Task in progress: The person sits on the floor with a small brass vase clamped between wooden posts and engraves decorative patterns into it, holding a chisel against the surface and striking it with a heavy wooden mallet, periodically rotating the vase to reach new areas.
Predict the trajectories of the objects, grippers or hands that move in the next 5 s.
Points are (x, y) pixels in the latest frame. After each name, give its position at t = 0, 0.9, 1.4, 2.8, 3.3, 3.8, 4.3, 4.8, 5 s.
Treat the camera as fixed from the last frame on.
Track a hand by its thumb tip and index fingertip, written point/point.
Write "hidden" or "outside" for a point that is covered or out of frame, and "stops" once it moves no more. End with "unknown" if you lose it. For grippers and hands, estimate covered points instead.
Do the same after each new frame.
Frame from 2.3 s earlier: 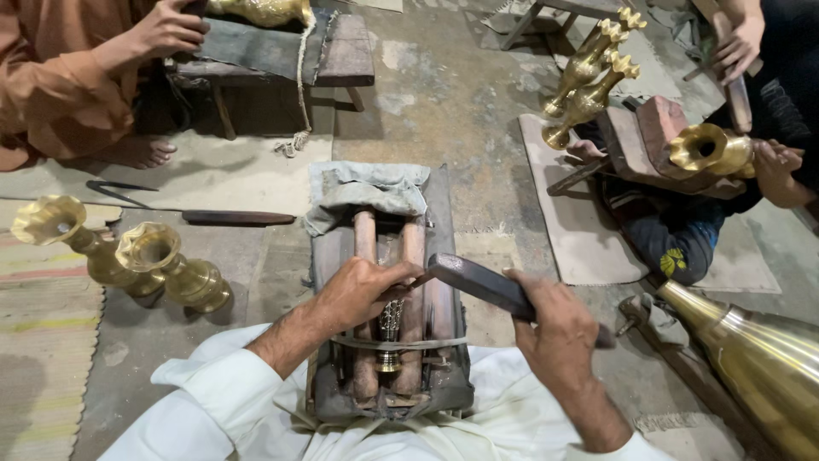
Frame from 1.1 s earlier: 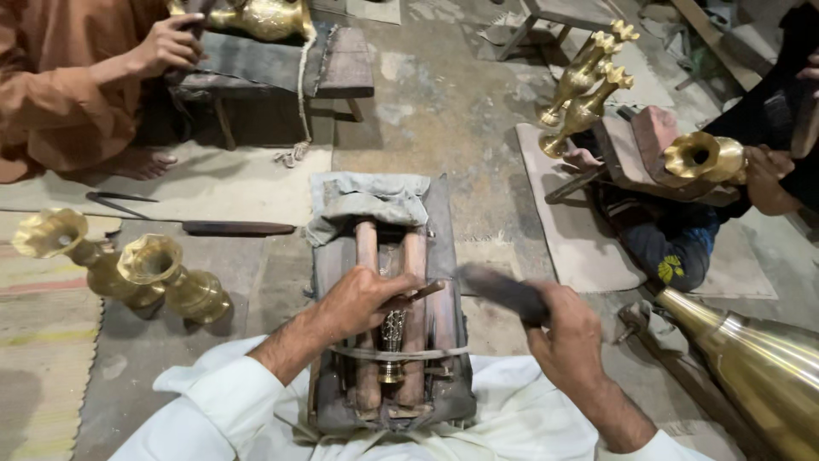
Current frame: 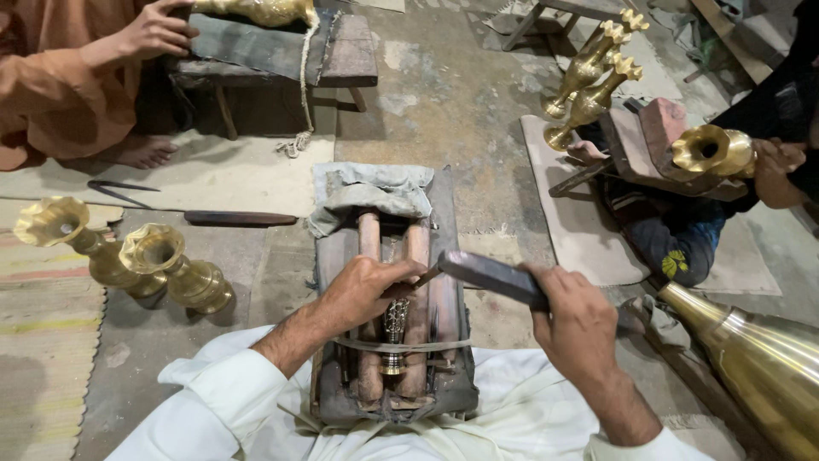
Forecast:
dark wooden mallet stick: (531, 289) (462, 273) (505, 260) (520, 255) (514, 264) (504, 263) (508, 252) (514, 261) (517, 262)
thin metal chisel: (420, 279) (405, 283) (401, 282) (405, 281) (401, 289) (400, 289) (405, 289) (408, 287) (404, 292)
left hand: (410, 293)/(425, 270) (401, 299)/(402, 267) (399, 296)/(400, 272) (402, 295)/(404, 272) (396, 304)/(399, 275) (396, 304)/(398, 277) (402, 304)/(401, 277) (402, 302)/(405, 276) (394, 304)/(402, 275)
right hand: (538, 301)/(530, 266) (455, 303)/(462, 276) (517, 270)/(501, 242) (525, 263)/(511, 237) (521, 280)/(509, 249) (516, 270)/(496, 246) (516, 267)/(504, 237) (522, 265)/(505, 243) (525, 276)/(507, 250)

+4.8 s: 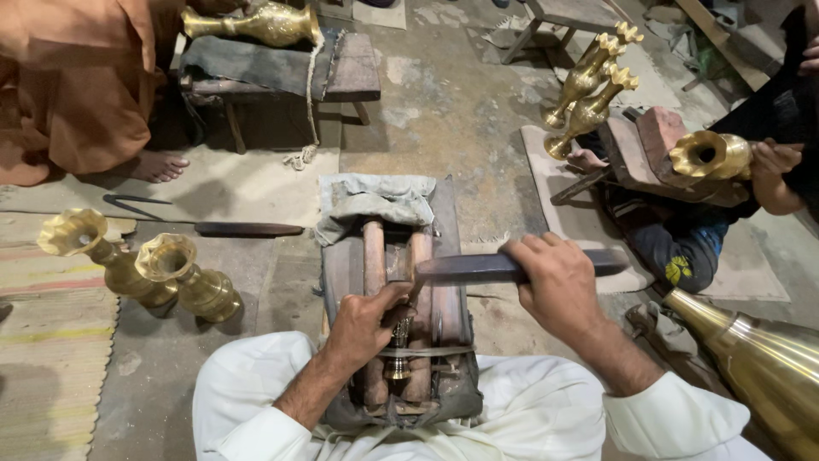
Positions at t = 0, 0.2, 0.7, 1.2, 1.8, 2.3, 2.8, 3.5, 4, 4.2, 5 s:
dark wooden mallet stick: (518, 268) (521, 269) (514, 263) (508, 276) (412, 282) (489, 330) (501, 384) (521, 342) (526, 327) stops
thin metal chisel: (413, 295) (409, 300) (410, 295) (391, 285) (348, 282) (412, 279) (436, 293) (437, 304) stops
left hand: (408, 310)/(411, 284) (400, 312)/(408, 283) (399, 311)/(407, 283) (398, 300)/(394, 284) (361, 308)/(357, 283) (406, 308)/(410, 270) (416, 312)/(436, 286) (417, 317)/(434, 296) (421, 314)/(437, 295) (418, 314)/(437, 294) (412, 313)/(437, 297)
right hand: (526, 272)/(509, 250) (529, 283)/(511, 258) (526, 274)/(511, 247) (513, 288)/(500, 258) (390, 299)/(413, 274) (480, 325)/(473, 316) (484, 390)/(480, 373) (520, 355)/(526, 321) (526, 341)/(528, 309) (525, 336)/(526, 308) (530, 342)/(531, 311)

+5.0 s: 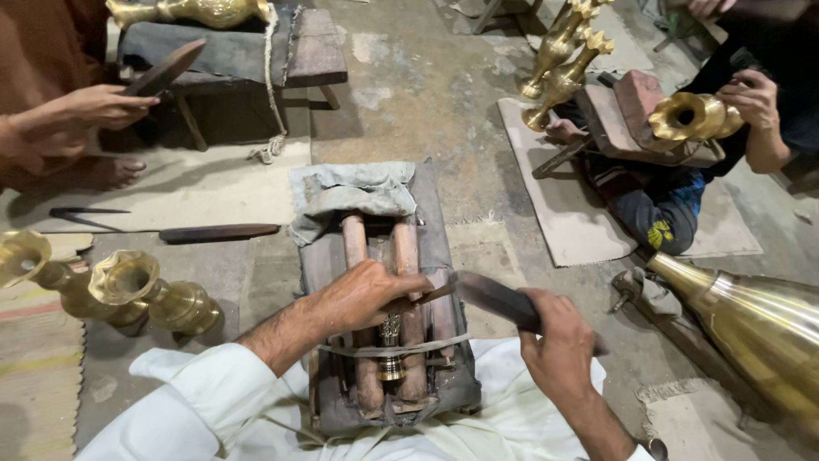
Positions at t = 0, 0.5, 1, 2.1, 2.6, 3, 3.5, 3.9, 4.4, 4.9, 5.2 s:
dark wooden mallet stick: (522, 311) (525, 314) (398, 287) (470, 257) (476, 232) (481, 226) (462, 230) (500, 236) (477, 260) (473, 264) (489, 280)
thin metal chisel: (430, 296) (420, 299) (326, 276) (371, 320) (371, 320) (371, 317) (375, 308) (381, 316) (361, 314) (375, 322) (403, 297)
left hand: (402, 307)/(427, 287) (403, 312)/(423, 294) (344, 302)/(335, 275) (388, 309)/(370, 297) (389, 307)/(371, 296) (388, 308)/(374, 298) (392, 308)/(380, 299) (393, 310)/(383, 299) (386, 318)/(371, 303) (386, 317)/(382, 306) (400, 313)/(418, 291)
right hand: (525, 324)/(523, 293) (533, 331)/(527, 298) (379, 306)/(395, 273) (473, 262)/(451, 240) (457, 235)/(443, 222) (466, 226)/(452, 219) (475, 239)/(456, 215) (477, 227)/(471, 223) (488, 277)/(473, 246) (483, 273)/(463, 247) (496, 294)/(486, 268)

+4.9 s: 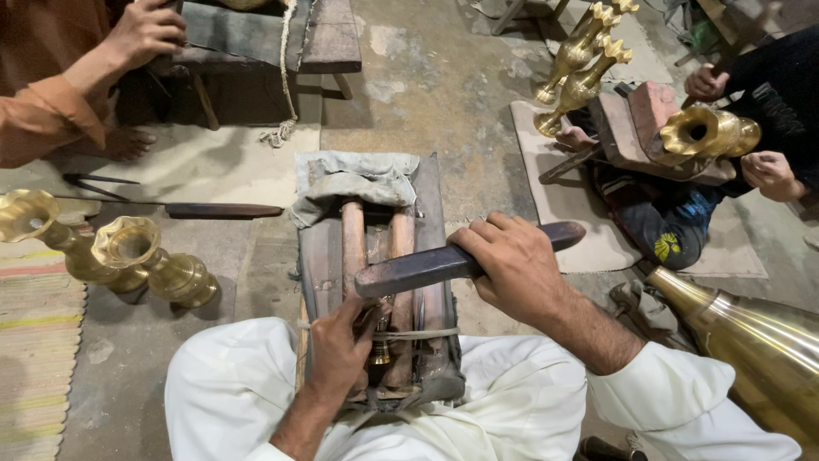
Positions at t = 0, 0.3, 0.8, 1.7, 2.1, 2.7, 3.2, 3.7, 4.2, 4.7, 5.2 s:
dark wooden mallet stick: (467, 259) (483, 276) (503, 335) (487, 341) (512, 333) (523, 314) (515, 317) (518, 316) (519, 325) (507, 329) (389, 265)
thin metal chisel: (367, 309) (397, 287) (434, 305) (425, 298) (426, 300) (424, 298) (424, 298) (423, 300) (416, 314) (390, 279) (325, 284)
left hand: (379, 305)/(375, 294) (393, 303)/(412, 282) (395, 311)/(427, 298) (396, 306)/(418, 292) (400, 305)/(417, 295) (392, 307)/(416, 292) (396, 305)/(416, 292) (391, 307)/(418, 295) (375, 308)/(418, 304) (384, 293)/(397, 281) (344, 307)/(337, 282)
right hand: (477, 269)/(458, 241) (489, 291)/(481, 264) (503, 350)/(511, 321) (473, 361)/(481, 343) (511, 345)/(514, 314) (513, 324)/(524, 296) (509, 329)/(512, 300) (515, 325)/(521, 298) (525, 338)/(526, 309) (508, 344)/(502, 310) (369, 288)/(384, 260)

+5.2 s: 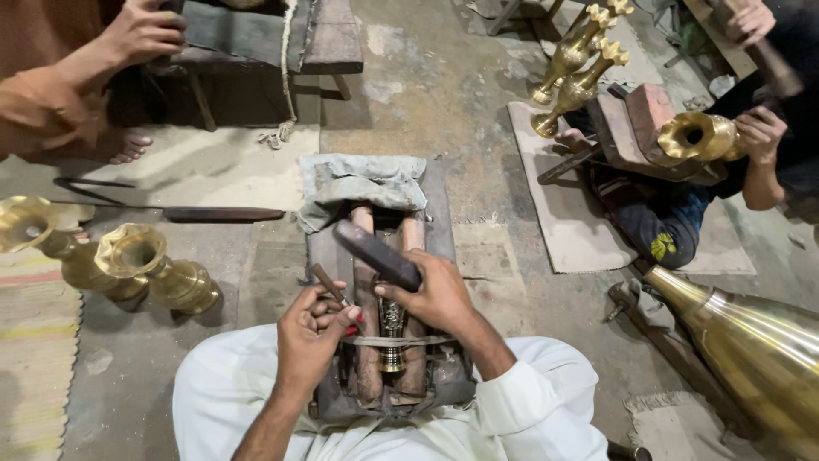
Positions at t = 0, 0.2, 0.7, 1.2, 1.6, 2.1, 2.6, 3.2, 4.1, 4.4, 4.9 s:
dark wooden mallet stick: (397, 269) (404, 260) (460, 274) (471, 224) (484, 214) (478, 214) (468, 212) (464, 224) (505, 238) (492, 222) (516, 237)
thin metal chisel: (333, 289) (343, 286) (368, 293) (378, 289) (378, 291) (376, 286) (373, 289) (377, 283) (396, 281) stops
left hand: (352, 312)/(344, 286) (364, 307)/(355, 282) (386, 303)/(373, 288) (390, 302)/(376, 287) (385, 305)/(376, 283) (382, 303)/(373, 280) (383, 304)/(376, 282) (380, 292)/(380, 274) (393, 295)/(390, 270) stops
right hand: (378, 293)/(391, 264) (387, 291)/(401, 273) (463, 302)/(454, 265) (477, 230)/(462, 214) (479, 216)/(466, 209) (481, 223)/(464, 207) (479, 225)/(461, 199) (483, 241)/(463, 213) (511, 251)/(493, 224) (503, 238)/(496, 211) (517, 246)/(500, 223)

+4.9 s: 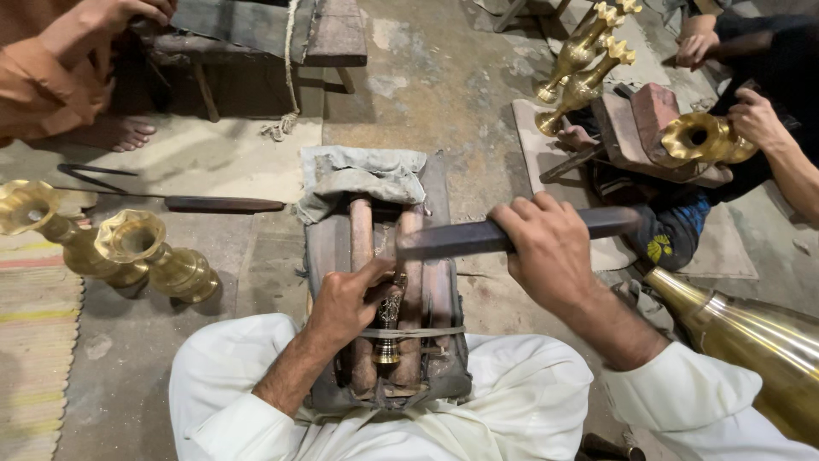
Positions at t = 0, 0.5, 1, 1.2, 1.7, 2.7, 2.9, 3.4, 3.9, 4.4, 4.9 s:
dark wooden mallet stick: (514, 233) (510, 238) (514, 254) (508, 252) (520, 248) (491, 271) (477, 308) (486, 298) (525, 290) (511, 298) (531, 296)
thin metal chisel: (395, 273) (388, 263) (413, 269) (414, 268) (417, 267) (374, 228) (396, 241) (434, 269) (440, 269) stops
left hand: (392, 290)/(393, 262) (392, 280)/(386, 256) (406, 285)/(411, 260) (407, 286)/(412, 260) (407, 287)/(412, 261) (386, 257)/(381, 234) (396, 272)/(394, 238) (413, 287)/(436, 258) (414, 287)/(438, 258) (408, 285)/(438, 260) (407, 282)/(443, 263)
right hand: (515, 242)/(499, 219) (516, 254)/(502, 226) (522, 264)/(507, 238) (519, 268)/(507, 239) (521, 262)/(520, 235) (487, 304)/(487, 288) (456, 326)/(459, 310) (467, 317)/(474, 304) (504, 301)/(519, 286) (506, 308)/(517, 284) (509, 305)/(524, 284)

